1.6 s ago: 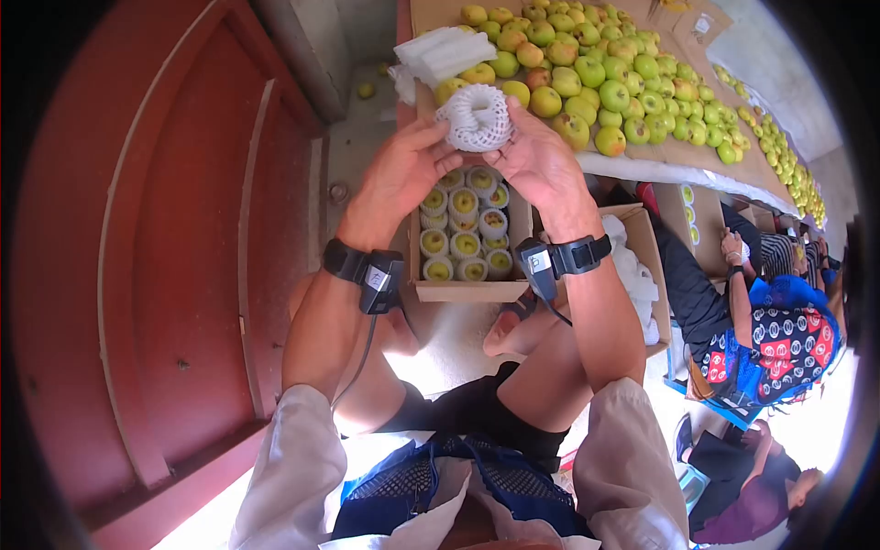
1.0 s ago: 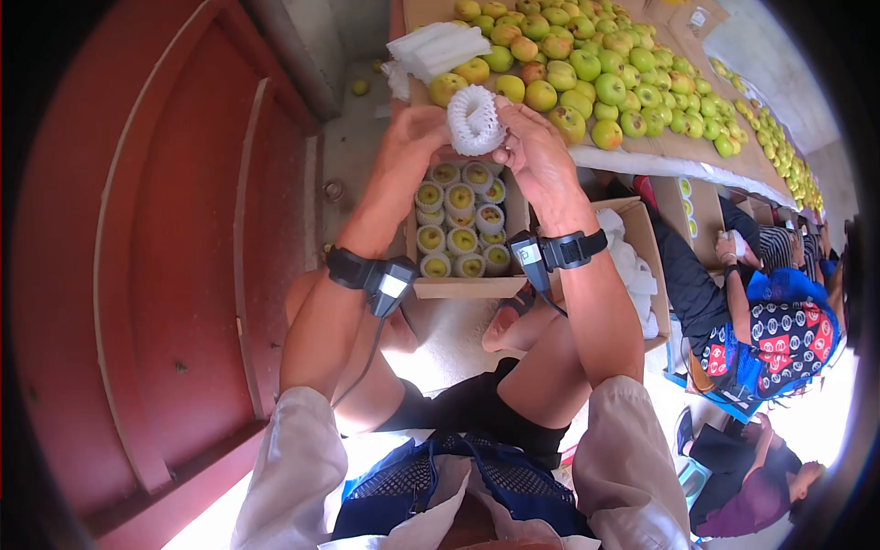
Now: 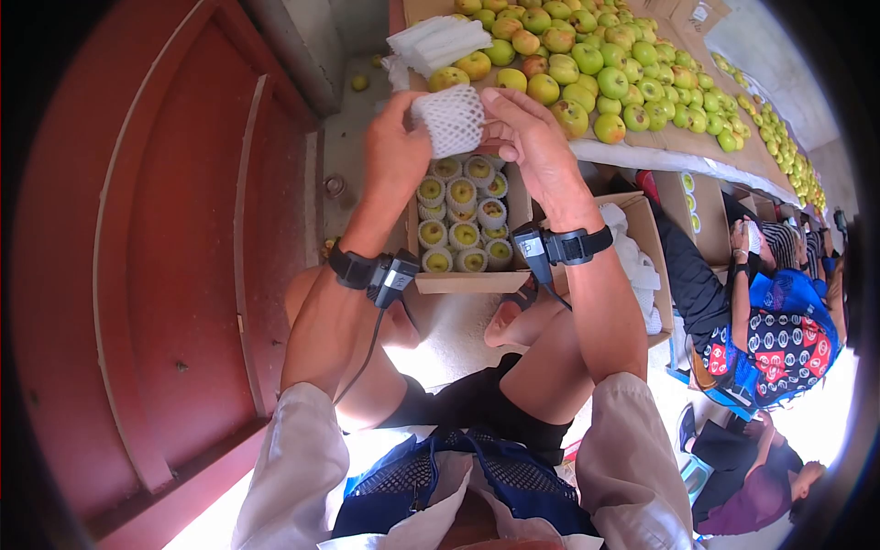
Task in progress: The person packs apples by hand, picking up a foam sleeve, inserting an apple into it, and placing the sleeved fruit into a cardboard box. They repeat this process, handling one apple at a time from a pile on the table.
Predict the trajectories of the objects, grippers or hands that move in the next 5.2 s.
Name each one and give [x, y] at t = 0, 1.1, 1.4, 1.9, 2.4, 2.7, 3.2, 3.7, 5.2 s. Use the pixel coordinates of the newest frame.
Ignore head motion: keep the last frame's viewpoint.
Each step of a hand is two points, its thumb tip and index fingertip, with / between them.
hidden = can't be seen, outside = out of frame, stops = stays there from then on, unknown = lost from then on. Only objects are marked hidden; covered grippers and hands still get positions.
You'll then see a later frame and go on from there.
white foam net sleeve: [448, 121] [450, 124] [461, 133] [481, 145] [479, 157] [463, 140] [385, 99] [393, 96] [392, 95]
yellow-green apple: [571, 118] [571, 118] [571, 118] [571, 118] [571, 118] [571, 118] [567, 118] [571, 104] [548, 114]
left hand: [428, 120]/[431, 101] [429, 122]/[425, 103] [424, 105]/[450, 109] [447, 119]/[475, 121] [447, 123]/[479, 128] [427, 110]/[457, 113] [348, 91]/[370, 76] [355, 84]/[377, 72] [354, 85]/[377, 72]
right hand: [489, 92]/[477, 99] [470, 113]/[456, 110] [486, 117]/[470, 115] [500, 111]/[491, 114] [489, 120]/[477, 120] [483, 108]/[465, 113] [558, 118]/[593, 105] [579, 97]/[572, 101] [544, 109]/[552, 102]

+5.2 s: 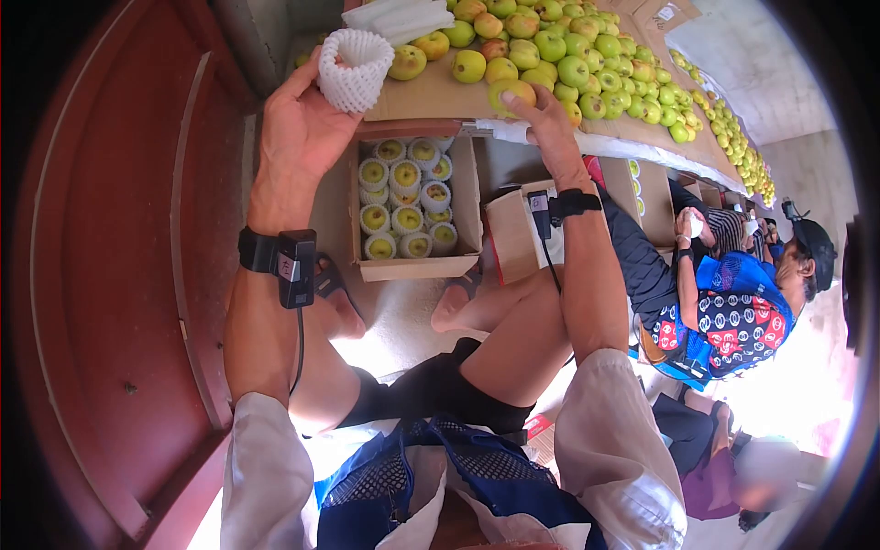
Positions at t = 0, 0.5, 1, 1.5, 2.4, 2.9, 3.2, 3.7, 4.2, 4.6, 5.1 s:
white foam net sleeve: [353, 69] [353, 73] [354, 77] [359, 79] [412, 83] [486, 120] [492, 136] [497, 149] [506, 104] [497, 104] [497, 100]
left hand: [314, 56]/[339, 43] [315, 58]/[340, 45] [314, 60]/[338, 49] [322, 60]/[345, 48] [384, 58]/[408, 50] [466, 94]/[485, 101] [469, 112]/[492, 112] [488, 126]/[496, 130] [493, 79]/[490, 91] [482, 78]/[471, 84] [474, 71]/[470, 78]
right hand: [511, 93]/[516, 86] [526, 80]/[518, 102] [507, 85]/[513, 84] [490, 101]/[532, 97] [504, 105]/[537, 96] [526, 94]/[501, 98] [526, 114]/[510, 119] [522, 131]/[507, 130] [530, 90]/[523, 95] [521, 83]/[528, 89] [529, 77]/[531, 86]

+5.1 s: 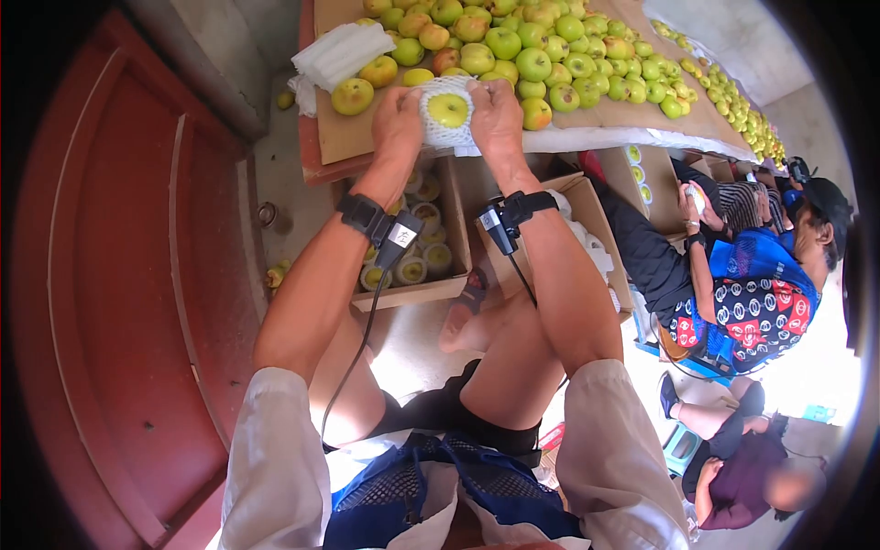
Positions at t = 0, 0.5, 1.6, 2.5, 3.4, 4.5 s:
white foam net sleeve: [447, 115] [418, 121] [397, 110] [391, 113] [359, 146] [371, 175]
yellow-green apple: [447, 110] [418, 116] [394, 100] [388, 106] [358, 139] [370, 168]
left hand: [416, 92]/[417, 99] [381, 104]/[395, 112] [342, 96]/[358, 84] [353, 104]/[364, 89] [302, 116]/[323, 106] [336, 122]/[330, 137]
right hand: [473, 84]/[481, 92] [443, 79]/[451, 85] [434, 58]/[428, 63] [442, 65]/[441, 61] [402, 104]/[397, 102] [355, 202]/[373, 141]

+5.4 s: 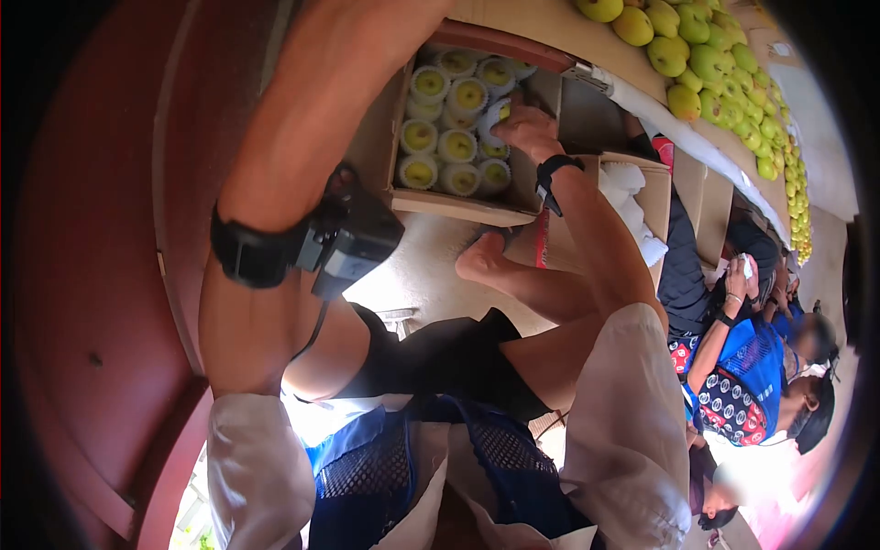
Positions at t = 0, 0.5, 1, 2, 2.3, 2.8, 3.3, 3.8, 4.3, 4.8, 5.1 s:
left hand: outside outside outside outside [462, 80]/[454, 43] [257, 343]/[254, 323] [314, 170]/[317, 153] [345, 135]/[346, 125] [312, 187]/[308, 168] [752, 268]/[710, 46] [607, 191]/[605, 69]
right hand: [495, 128]/[519, 96] [501, 115]/[517, 93] [489, 188]/[498, 182] [481, 344]/[478, 339] [474, 343]/[471, 340] [458, 313]/[459, 310] [486, 292]/[486, 294] [483, 298]/[482, 300] [520, 330]/[512, 325] [670, 367]/[658, 355] [722, 363]/[714, 344]

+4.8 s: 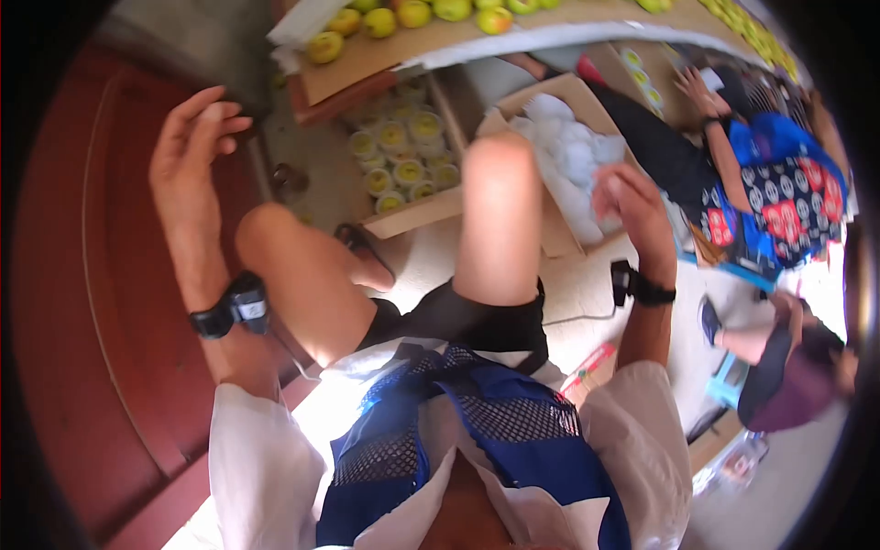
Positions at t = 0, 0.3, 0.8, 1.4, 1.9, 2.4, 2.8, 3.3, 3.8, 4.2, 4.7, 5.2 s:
white foam net sleeve: hidden hidden hidden hidden hidden hidden hidden [300, 17] outside [365, 10] [372, 9] [369, 16]
left hand: [214, 107]/[220, 91] [235, 113]/[243, 95] [242, 41]/[250, 30] [256, 89]/[267, 74] [271, 83]/[282, 71] [264, 93]/[269, 85] [225, 45]/[231, 38] [292, 35]/[285, 25] [278, 17]/[274, 14] [316, 9]/outside [355, 9]/[361, 11] [352, 16]/[357, 17]
right hand: [613, 179]/[595, 181] [620, 112]/[598, 109] [489, 63]/[480, 72] [574, 444]/[587, 425] [635, 288]/[625, 288] [355, 89]/[354, 91] outside outside outside outside outside [380, 10]/[376, 8]

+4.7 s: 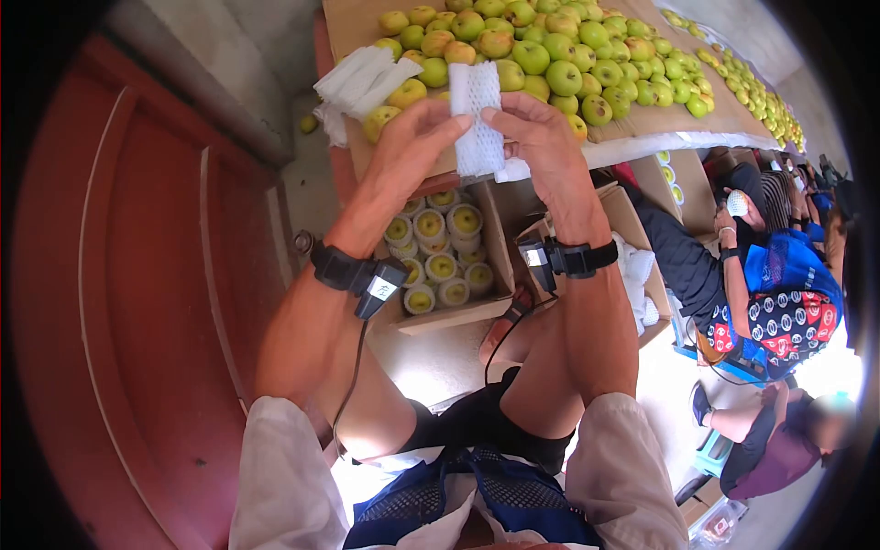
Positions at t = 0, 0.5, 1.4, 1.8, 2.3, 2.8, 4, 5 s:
white foam net sleeve: [476, 118] [468, 124] [449, 111] [472, 125] [482, 110] [458, 118] [476, 126] [472, 134]
left hand: [462, 117]/[461, 114] [452, 121]/[454, 120] [424, 123]/[426, 106] [425, 128]/[444, 106] [475, 135]/[466, 95] [439, 112]/[449, 98] [441, 112]/[452, 103] [441, 118]/[460, 118]
right hand: [490, 110]/[481, 105] [487, 124]/[477, 116] [488, 103]/[472, 117] [492, 126]/[477, 111] [481, 117]/[482, 97] [472, 124]/[471, 119] [521, 105]/[495, 101] [500, 113]/[491, 116]

